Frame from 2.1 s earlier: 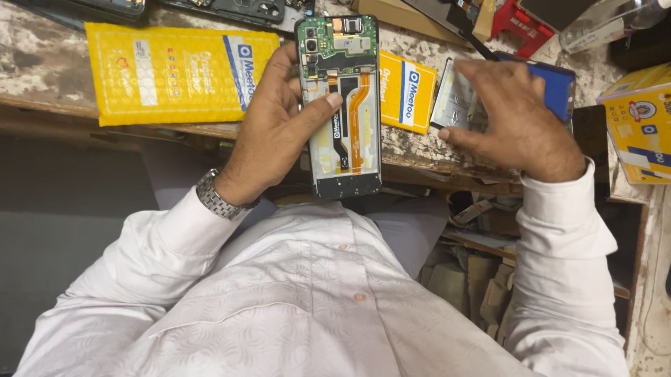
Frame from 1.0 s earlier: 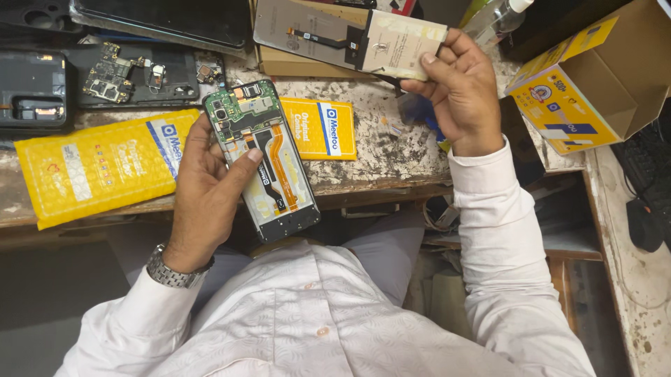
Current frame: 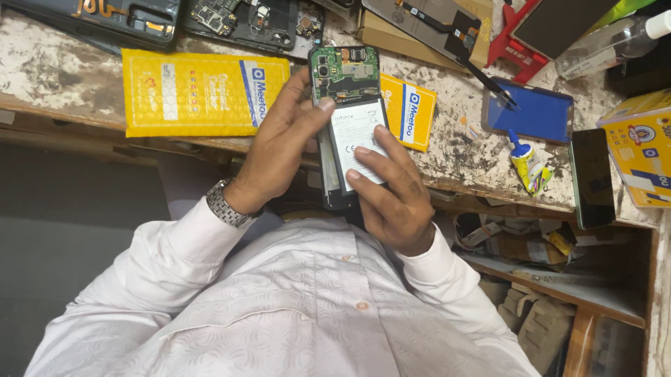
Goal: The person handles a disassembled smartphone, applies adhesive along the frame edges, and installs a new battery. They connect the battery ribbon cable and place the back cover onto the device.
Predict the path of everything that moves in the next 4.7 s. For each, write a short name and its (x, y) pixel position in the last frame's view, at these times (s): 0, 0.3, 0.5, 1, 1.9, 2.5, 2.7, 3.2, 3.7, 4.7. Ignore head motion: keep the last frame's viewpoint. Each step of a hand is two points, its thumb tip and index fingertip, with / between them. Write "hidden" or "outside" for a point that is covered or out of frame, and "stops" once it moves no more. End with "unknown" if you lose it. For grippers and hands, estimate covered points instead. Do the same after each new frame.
disassembled smartphone with green circuit board: (351, 126) (353, 131) (351, 128) (324, 154) (352, 143) (358, 121) (359, 126) (351, 126) (351, 134) (358, 199)
Infinix battery with white label: (362, 145) (360, 147) (363, 155) (370, 187) (374, 173) (365, 143) (362, 142) (354, 145) (354, 151) (356, 213)
left hand: (324, 108)/(327, 72) (337, 135)/(326, 67) (336, 125)/(329, 73) (316, 111)/(320, 87) (333, 103)/(340, 81) (327, 91)/(339, 68) (333, 110)/(339, 74) (332, 122)/(334, 77) (335, 130)/(338, 84) (347, 182)/(339, 136)
right hand: (357, 178)/(351, 173) (355, 181)/(345, 174) (359, 190)/(351, 186) (361, 219)/(361, 218) (372, 205)/(365, 198) (367, 183)/(354, 170) (363, 185)/(348, 168) (358, 193)/(337, 176) (378, 155)/(378, 123) (377, 201)/(380, 194)

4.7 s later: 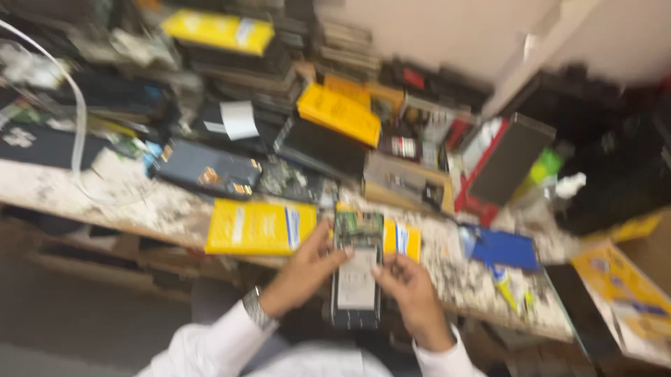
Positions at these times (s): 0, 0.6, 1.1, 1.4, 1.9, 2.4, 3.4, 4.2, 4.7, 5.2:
disassembled smartphone with green circuit board: (358, 268) (357, 228) (362, 286) (348, 232) (348, 203) (227, 190) (178, 206) (186, 202) (241, 192) (281, 193)
Infinix battery with white label: (356, 281) (357, 244) (362, 300) (350, 247) (350, 216) (236, 202) (189, 216) (198, 212) (249, 206) (286, 207)
dark display panel with wavy orange flex cable: (210, 170) (210, 170) (210, 170) (210, 170) (210, 170) (210, 170) (182, 116) (281, 108) (364, 170) (361, 173)
left hand: (347, 251)/(340, 217) (351, 223)/(349, 195) (359, 275)/(348, 246) (340, 224)/(330, 192) (341, 204)/(328, 171) (223, 195)/(200, 163) (172, 209)/(148, 186) (181, 203)/(160, 178) (239, 194)/(219, 161) (280, 196)/(264, 161)
right hand: (374, 270)/(377, 265) (376, 210)/(378, 191) (378, 261)/(382, 244) (366, 224)/(371, 201) (358, 225)/(362, 205) (311, 207)/(313, 183) (240, 151)/(220, 100) (335, 159)/(335, 116) (397, 213)/(400, 178) (393, 209)/(401, 177)

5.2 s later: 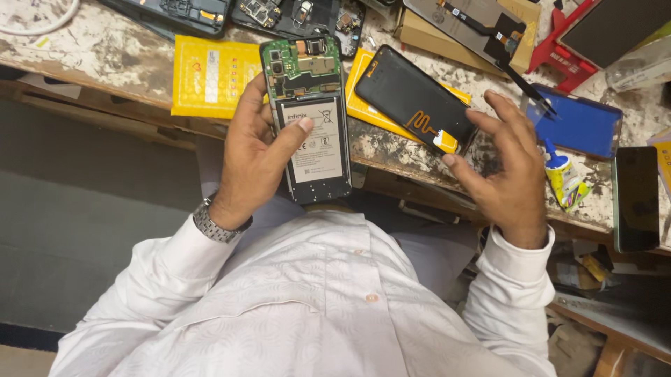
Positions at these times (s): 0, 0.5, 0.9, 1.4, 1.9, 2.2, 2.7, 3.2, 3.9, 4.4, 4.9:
disassembled smartphone with green circuit board: (307, 120) (334, 136) (341, 135) (347, 163) (291, 119) (303, 123) (286, 116) (304, 122) (215, 139) (169, 160) (173, 158)
Infinix battery with white label: (312, 140) (333, 155) (340, 154) (343, 175) (295, 139) (306, 144) (290, 136) (306, 140) (223, 158) (180, 177) (184, 177)
dark display panel with wavy orange flex cable: (415, 101) (430, 104) (430, 104) (430, 104) (430, 104) (430, 104) (430, 104) (447, 116) (426, 103) hidden hidden
black phone case with clear back: (168, 8) (168, 8) (168, 8) (168, 8) (168, 8) (168, 8) (168, 8) (168, 8) (168, 8) outside (213, 36)
black motherboard cover with camera cutouts: (201, 10) (201, 10) (201, 10) (201, 10) (201, 10) (201, 10) (201, 10) (201, 10) (201, 10) (224, 7) (272, 45)
left hand: (305, 124)/(286, 70) (328, 141)/(314, 85) (330, 146)/(313, 86) (343, 147)/(326, 85) (289, 120)/(268, 56) (306, 126)/(260, 49) (293, 121)/(237, 41) (302, 119)/(236, 41) (211, 139)/(123, 71) (161, 159)/(65, 109) (170, 156)/(76, 109)
right hand: (449, 157)/(472, 116) (353, 146)/(355, 113) (346, 147)/(341, 118) (352, 151)/(345, 122) (468, 153)/(500, 121) (441, 168)/(479, 113) (460, 165)/(502, 115) (467, 162)/(512, 109) (450, 146)/(475, 106) (226, 46)/outside unknown

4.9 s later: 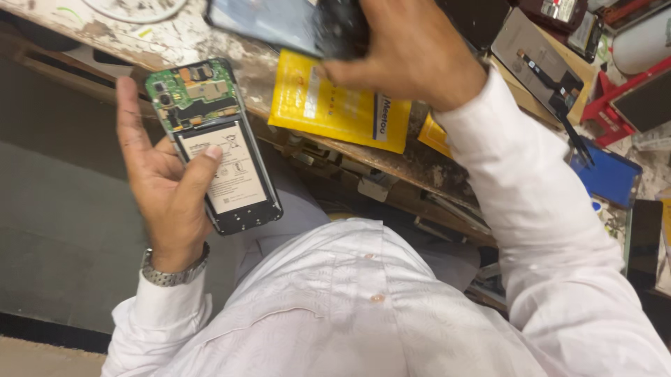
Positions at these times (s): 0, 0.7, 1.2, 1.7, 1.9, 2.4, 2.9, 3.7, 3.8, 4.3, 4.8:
disassembled smartphone with green circuit board: (215, 148) (270, 141) (286, 142) (293, 133) (294, 133) (309, 133) (317, 131) (326, 135) (327, 133) (339, 132) (365, 150)
Infinix battery with white label: (223, 169) (276, 166) (288, 163) (293, 155) (295, 154) (307, 154) (315, 152) (325, 145) (326, 145) (337, 155) (360, 172)
black phone case with clear back: (279, 29) (344, 102) (345, 108) stops
black motherboard cover with camera cutouts: (332, 45) (390, 104) (386, 110) (403, 87) (398, 83) (384, 89) (419, 81) (420, 90) (418, 84) (425, 89) (387, 108)
left hand: (214, 146)/(122, 88) (272, 142)/(191, 55) (283, 142)/(213, 55) (289, 134)/(230, 44) (288, 136)/(232, 47) (303, 137)/(264, 56) (312, 135)/(279, 47) (321, 127)/(300, 82) (323, 129)/(298, 78) (334, 139)/(300, 58) (360, 157)/(349, 86)

